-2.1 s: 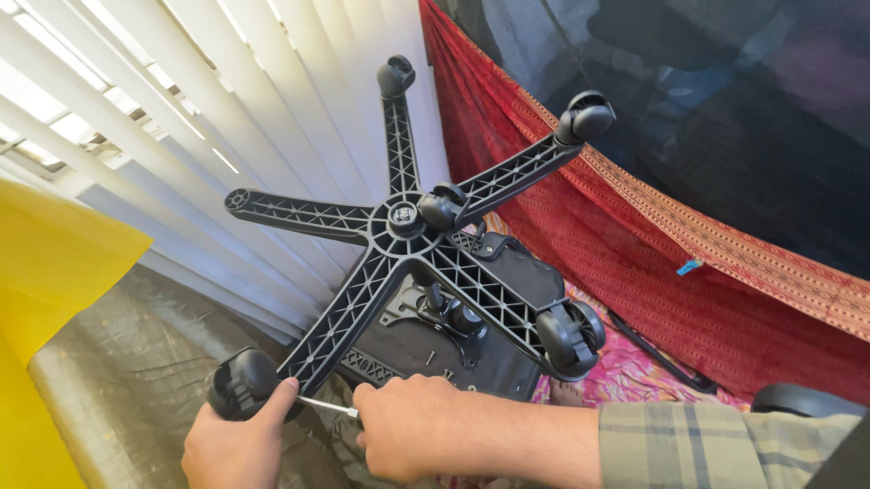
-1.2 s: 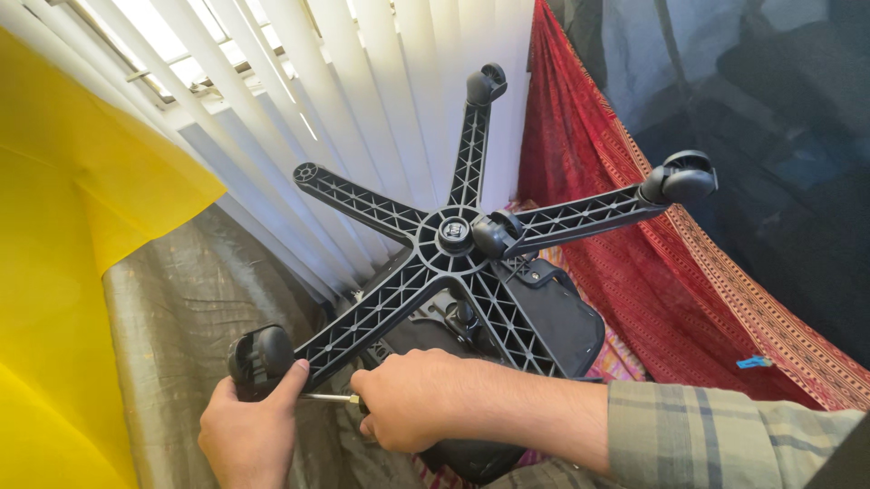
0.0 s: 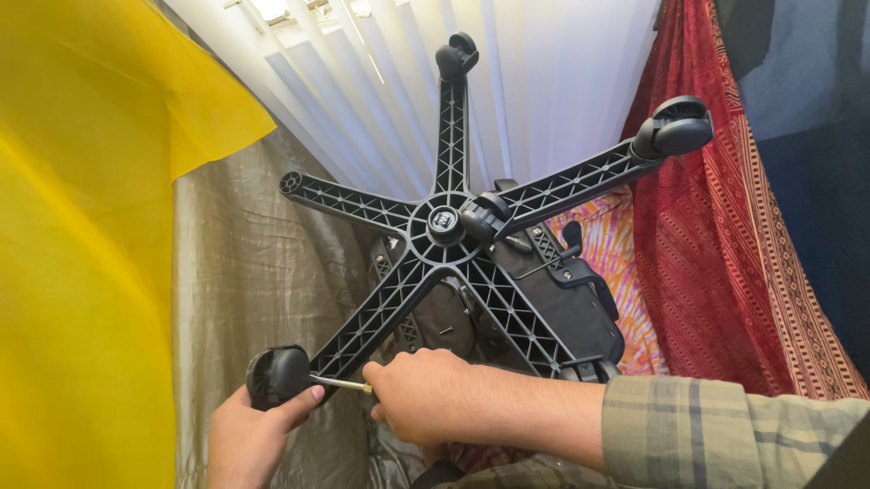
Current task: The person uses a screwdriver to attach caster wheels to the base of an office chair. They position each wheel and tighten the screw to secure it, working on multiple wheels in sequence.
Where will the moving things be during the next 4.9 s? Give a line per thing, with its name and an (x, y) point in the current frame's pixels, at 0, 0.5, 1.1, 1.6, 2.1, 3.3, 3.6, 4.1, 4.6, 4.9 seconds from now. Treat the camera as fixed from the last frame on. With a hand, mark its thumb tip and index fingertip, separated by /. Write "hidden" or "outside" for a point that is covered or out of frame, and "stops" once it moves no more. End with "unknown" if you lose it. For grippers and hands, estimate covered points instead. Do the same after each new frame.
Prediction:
screwdriver: (367, 388) (370, 391) (361, 416) (361, 418) (365, 398) (347, 404) stops
black five-spoke chair base: (443, 228) (436, 231) (436, 232) (437, 229) (446, 234) (451, 242) stops
black caster wheel: (279, 376) (277, 389) (280, 394) (272, 392) (283, 393) (265, 381) stops
left hand: (316, 392)/(300, 391) (314, 411)/(296, 401) (317, 414)/(293, 411) (316, 404)/(295, 410) (326, 410)/(303, 416) (302, 392)/(286, 392) stops
right hand: (379, 421)/(389, 389) (389, 424)/(394, 392) (378, 450)/(391, 418) (379, 457)/(398, 421) (387, 431)/(393, 398) (359, 433)/(368, 401) stops

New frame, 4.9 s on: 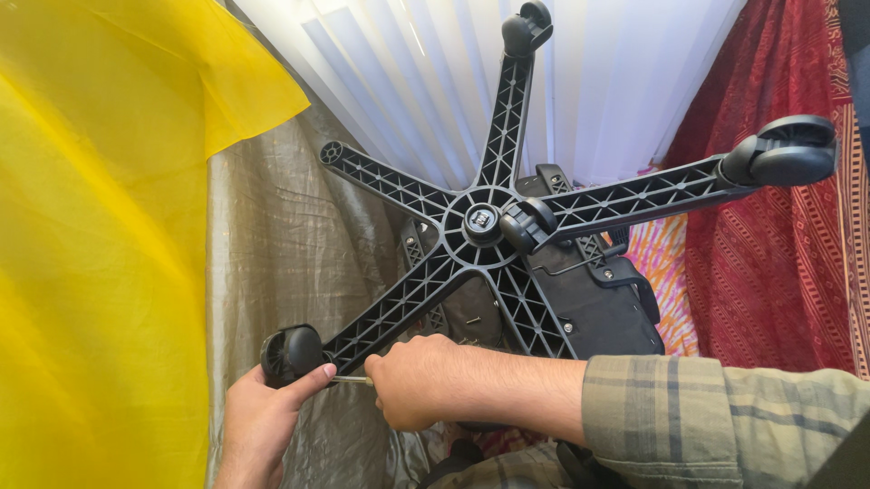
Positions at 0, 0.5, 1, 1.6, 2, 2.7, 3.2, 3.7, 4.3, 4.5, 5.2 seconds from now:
screwdriver: (370, 380) (370, 382) (367, 383) (362, 384) (361, 385) (360, 384) (360, 385) (360, 384) (357, 378) (355, 369) (336, 377)
black five-spoke chair base: (481, 227) (481, 226) (480, 227) (482, 227) (482, 229) (482, 230) (481, 230) (481, 228) (496, 219) (498, 223) (446, 235)
black caster wheel: (292, 355) (292, 355) (291, 356) (288, 349) (289, 349) (288, 350) (288, 351) (289, 350) (302, 328) (310, 316) (321, 292)
right hand: (383, 409)/(390, 378) (379, 409)/(394, 380) (370, 405)/(396, 381) (370, 413)/(389, 390) (370, 414)/(389, 391) (371, 413)/(390, 390) (369, 414)/(390, 391) (369, 413)/(389, 389) (357, 408)/(386, 388) (348, 393)/(385, 375) (323, 392)/(358, 395)

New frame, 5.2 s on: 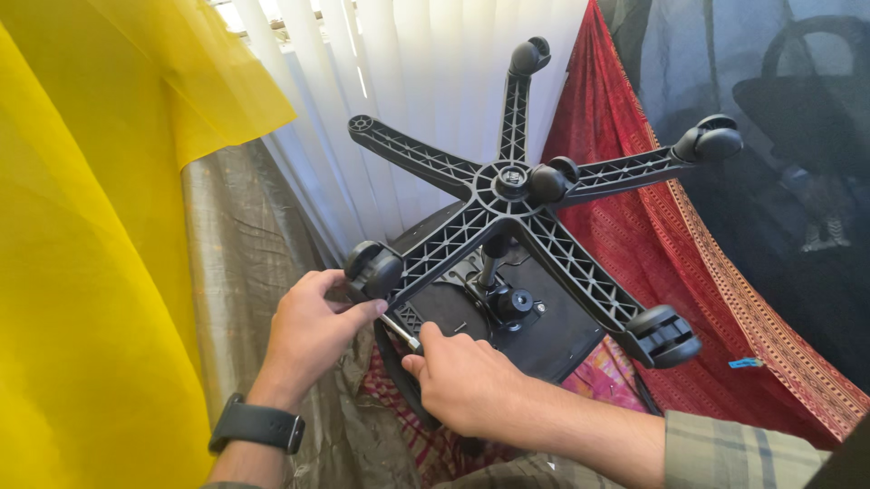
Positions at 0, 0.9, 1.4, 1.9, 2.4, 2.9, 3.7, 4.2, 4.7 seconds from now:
screwdriver: (413, 344) (408, 361) (416, 362) (421, 371) (413, 373) (410, 371) (416, 368) (412, 356) (402, 359)
left hand: (380, 305)/(354, 280) (402, 315)/(364, 298) (396, 316)/(359, 295) (395, 310)/(360, 292) (387, 307)/(351, 293) (381, 304)/(346, 294) (392, 299)/(349, 295) (395, 292)/(350, 288) (391, 290)/(335, 273)
right hand: (406, 359)/(436, 359) (402, 383)/(431, 378) (412, 386)/(437, 373) (414, 392)/(445, 386) (404, 389)/(432, 389) (408, 395)/(432, 383) (410, 390)/(436, 375) (396, 373)/(427, 368) (394, 382)/(423, 373)

